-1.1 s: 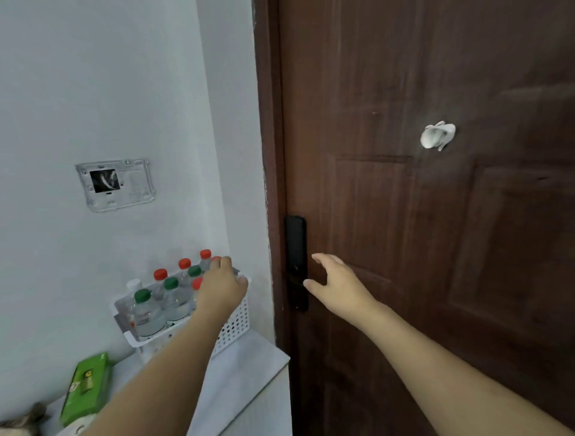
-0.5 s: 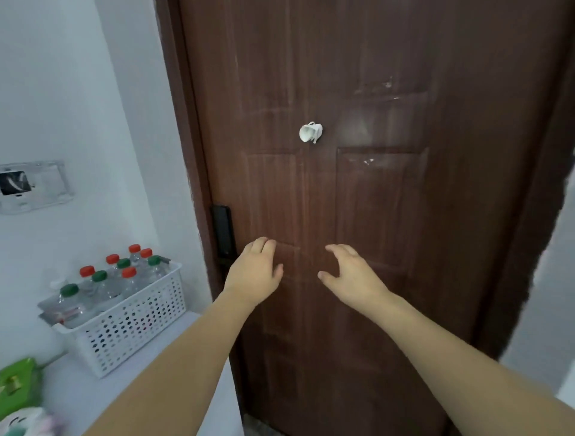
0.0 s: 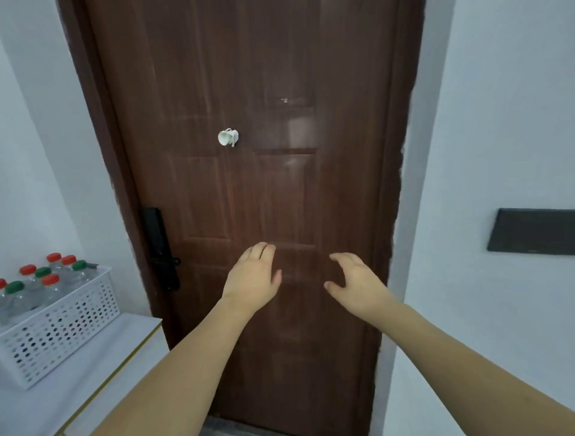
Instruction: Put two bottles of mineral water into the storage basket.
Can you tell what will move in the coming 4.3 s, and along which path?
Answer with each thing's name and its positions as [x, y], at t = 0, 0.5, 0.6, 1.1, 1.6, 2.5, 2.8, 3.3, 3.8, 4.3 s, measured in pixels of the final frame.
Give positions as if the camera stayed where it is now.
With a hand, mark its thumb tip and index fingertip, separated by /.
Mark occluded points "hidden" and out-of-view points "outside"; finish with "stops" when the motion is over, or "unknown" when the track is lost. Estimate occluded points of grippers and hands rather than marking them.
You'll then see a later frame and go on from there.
left hand: [279, 266]/[273, 243] [470, 326]/[450, 286] [497, 327]/[474, 287] outside outside outside outside outside outside outside
right hand: [325, 280]/[331, 251] [547, 356]/[532, 312] outside/[566, 316] outside outside outside outside outside outside outside

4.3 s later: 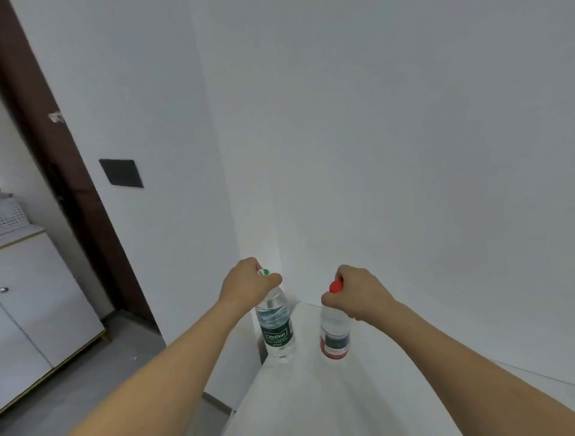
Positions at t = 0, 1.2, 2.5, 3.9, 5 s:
green-label water bottle: [274, 319] outside outside outside outside
red-capped water bottle with red label: [335, 325] [38, 230] outside outside outside
left hand: [276, 277]/[261, 280] outside outside outside outside
right hand: [326, 297]/[339, 290] [22, 200]/[41, 197] outside outside outside

